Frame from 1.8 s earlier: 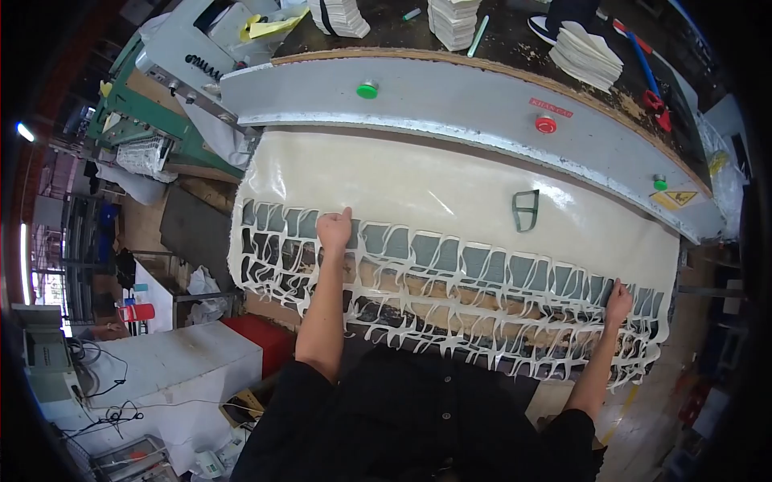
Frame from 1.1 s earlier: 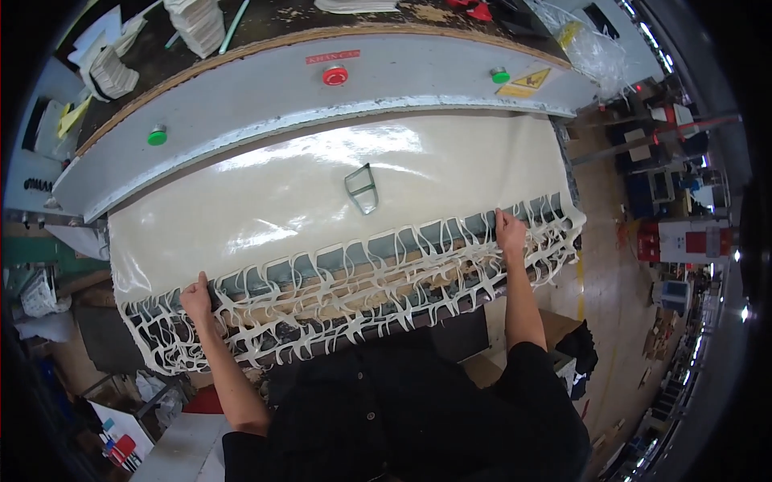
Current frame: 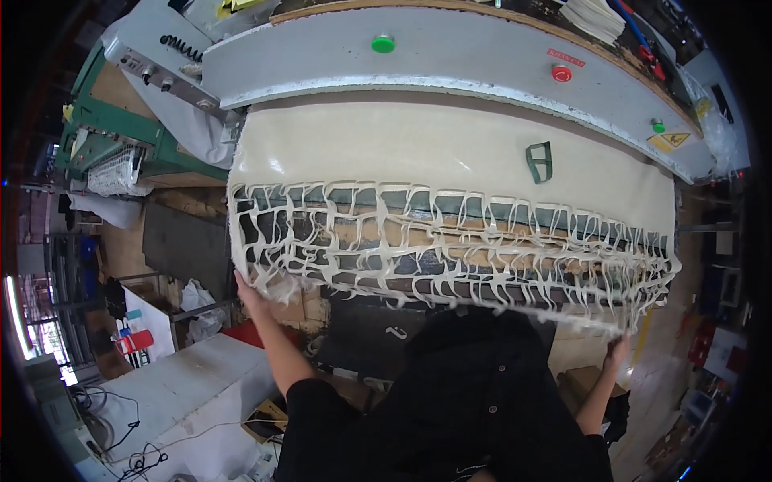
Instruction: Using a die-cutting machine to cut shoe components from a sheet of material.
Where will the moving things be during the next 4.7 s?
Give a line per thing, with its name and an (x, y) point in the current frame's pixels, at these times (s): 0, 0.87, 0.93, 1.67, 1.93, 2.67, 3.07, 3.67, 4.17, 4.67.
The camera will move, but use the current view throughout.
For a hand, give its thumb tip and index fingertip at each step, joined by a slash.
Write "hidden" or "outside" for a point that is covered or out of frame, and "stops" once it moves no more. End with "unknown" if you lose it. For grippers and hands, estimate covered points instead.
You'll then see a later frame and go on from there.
glossy cream sheet with cut-out holes: (458, 187) (513, 192) (538, 197) (515, 191) (495, 191) (478, 214) (509, 237) (531, 236) (535, 215) (476, 192)
left hand: (229, 279)/(232, 273) (364, 343)/(366, 345) (385, 333)/(390, 337) (410, 328)/(402, 328) (538, 180)/(516, 155) (261, 170)/(240, 167) (235, 156)/(214, 161) (241, 153)/(215, 152) (218, 156)/(191, 149) (298, 148)/(278, 123)
right hand: (619, 324)/(615, 332) (651, 306)/(642, 307) (655, 297)/(646, 299) (643, 314)/(649, 317) (646, 267)/(656, 269) (653, 204)/(670, 211) (653, 200)/(666, 217) (665, 205)/(669, 223) (658, 211)/(673, 210) (561, 181)/(579, 154)

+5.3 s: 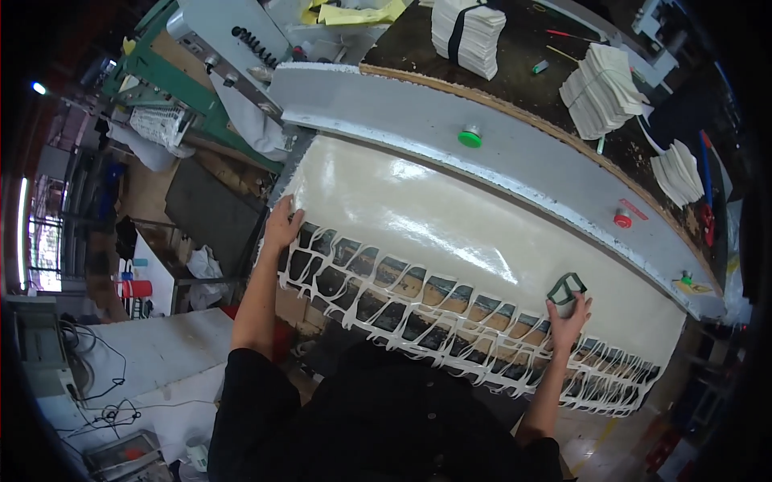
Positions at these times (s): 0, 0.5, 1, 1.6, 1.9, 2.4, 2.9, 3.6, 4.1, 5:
green metal cutting die: (566, 293) (427, 217) (315, 193) (308, 192) (312, 183) (320, 187) (315, 188) (321, 190) (307, 193) (312, 152)
glossy cream sheet with cut-out holes: (476, 277) (466, 266) (414, 250) (414, 250) (414, 247) (401, 242) (406, 244) (415, 247) (404, 245) (424, 214)
sliding press table with green cutting board: (464, 307) (464, 307) (464, 307) (464, 307) (464, 307) (464, 307) (464, 307) (464, 307) (464, 307) (437, 248)
left hand: (302, 211)/(292, 193) (315, 192)/(307, 183) (291, 199)/(290, 176) (294, 229)/(299, 203) (307, 206)/(303, 189) (312, 212)/(314, 195) (318, 202)/(315, 186) (311, 205)/(309, 188) (302, 213)/(305, 193) (312, 206)/(311, 190)
right hand: (548, 305)/(573, 291) (427, 239)/(447, 218) (323, 216)/(340, 193) (313, 217)/(334, 196) (334, 207)/(334, 196) (328, 212)/(345, 199) (332, 206)/(341, 205) (330, 210)/(339, 207) (314, 217)/(323, 210) (351, 189)/(362, 186)

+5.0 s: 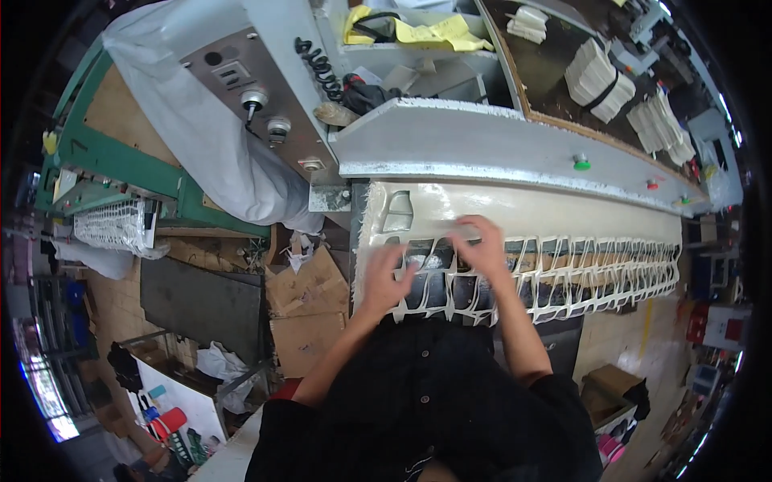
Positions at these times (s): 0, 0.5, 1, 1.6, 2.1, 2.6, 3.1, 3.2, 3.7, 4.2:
green metal cutting die: (397, 212) (397, 212) (397, 212) (372, 251) hidden hidden hidden hidden (411, 218) (401, 231)
glossy cream sheet with cut-out holes: (537, 233) (535, 203) (533, 221) (533, 252) stops
sliding press table with green cutting board: (527, 254) (519, 221) (528, 243) (528, 274) stops
left hand: (417, 264)/(410, 248) (481, 286)/(490, 269) (449, 277)/(452, 269) (382, 258)/(373, 230) (379, 264)/(389, 247) (386, 267)/(394, 242) (378, 262)/(391, 241) (379, 247)/(392, 225) (413, 222)/(407, 191) (391, 253)/(384, 230)
right hand: (453, 231)/(462, 225) (520, 219)/(524, 217) (482, 290)/(499, 288) (421, 270)/(421, 237) (425, 264)/(426, 234) (436, 224)/(447, 189) (406, 242)/(413, 204) (405, 241)/(415, 202) (424, 248)/(427, 204) (406, 253)/(409, 213)

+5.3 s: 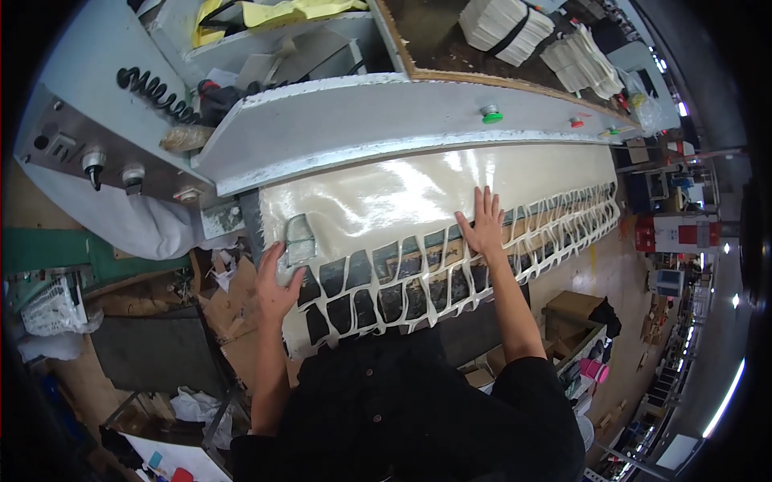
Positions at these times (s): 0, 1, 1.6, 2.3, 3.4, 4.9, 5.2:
glossy cream sheet with cut-out holes: (452, 211) (452, 211) (452, 211) (452, 211) (430, 165) (438, 243) (438, 243)
sliding press table with green cutting board: (452, 239) (452, 239) (452, 239) (452, 239) (422, 185) (439, 266) (439, 266)
left hand: (300, 269)/(281, 245) (397, 252)/(378, 211) (297, 267)/(282, 243) (298, 267)/(286, 248) (406, 265)/(403, 245) (324, 257)/(291, 243) (303, 269)/(291, 245)
right hand: (455, 213)/(479, 186) (420, 197)/(434, 161) (314, 261)/(305, 229) (312, 261)/(302, 236) (423, 163)/(431, 170) (333, 247)/(333, 230) (340, 264)/(335, 241)

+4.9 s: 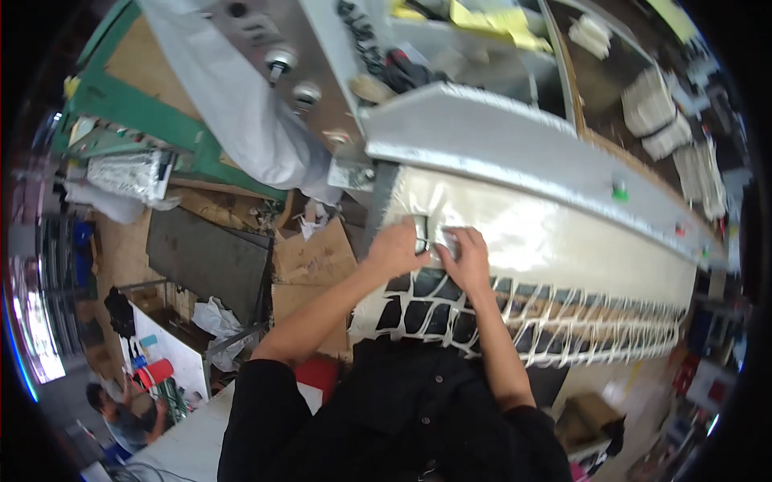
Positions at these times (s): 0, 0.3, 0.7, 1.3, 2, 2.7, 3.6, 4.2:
green metal cutting die: (419, 234) (409, 234) (447, 261) (444, 249) (452, 185) hidden (454, 217) (471, 247)
glossy cream sheet with cut-out holes: (543, 275) (543, 275) (543, 275) (543, 275) (560, 230) (577, 233) (550, 253) (550, 253)
sliding press table with green cutting board: (531, 299) (531, 299) (531, 299) (531, 299) (543, 246) (566, 240) (543, 281) (543, 281)
left hand: (430, 251)/(406, 225) (411, 252)/(409, 227) (426, 263)/(445, 260) (421, 292)/(425, 256) (456, 266)/(462, 248) (496, 276)/(501, 259) (458, 233)/(443, 207) (453, 267)/(461, 268)
right hand: (442, 247)/(450, 233) (440, 264)/(447, 243) (444, 280)/(455, 242) (438, 272)/(445, 244) (572, 178)/(572, 202) (498, 277)/(511, 262) (477, 265)/(489, 256) (466, 277)/(481, 242)

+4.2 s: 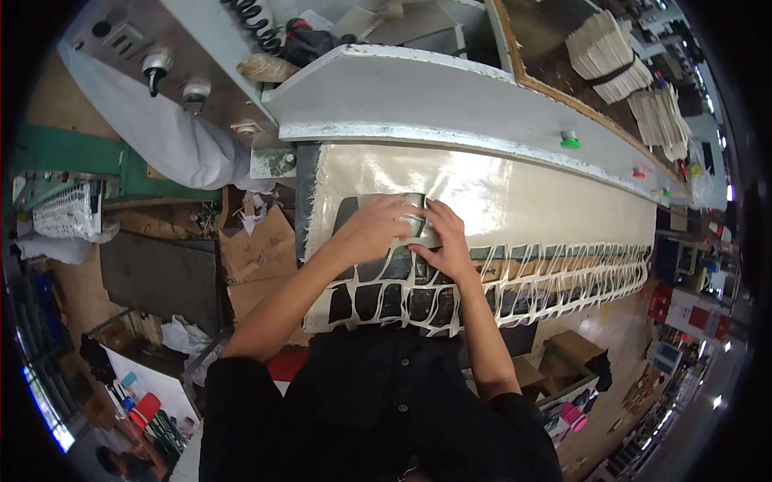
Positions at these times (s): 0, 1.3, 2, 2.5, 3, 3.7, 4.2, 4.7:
green metal cutting die: (413, 217) hidden hidden (408, 183) (453, 217) (439, 204) (436, 166) hidden
glossy cream sheet with cut-out holes: (501, 236) (509, 167) (514, 176) (504, 206) (505, 224) (505, 224) (505, 185) (509, 172)
sliding press table with green cutting board: (497, 260) (504, 177) (515, 192) (504, 238) (501, 250) (501, 250) (507, 206) (511, 180)
left hand: (397, 241)/(406, 241) (440, 235)/(441, 217) (446, 227)/(439, 208) (405, 229)/(388, 196) (396, 264)/(385, 228) (422, 262)/(424, 216) (420, 221)/(420, 182) (444, 228)/(445, 210)
right hand: (413, 248)/(423, 209) (476, 213)/(478, 201) (454, 230)/(461, 211) (439, 198)/(426, 177) (437, 228)/(465, 199) (434, 228)/(445, 197) (449, 185)/(465, 162) (464, 227)/(468, 209)

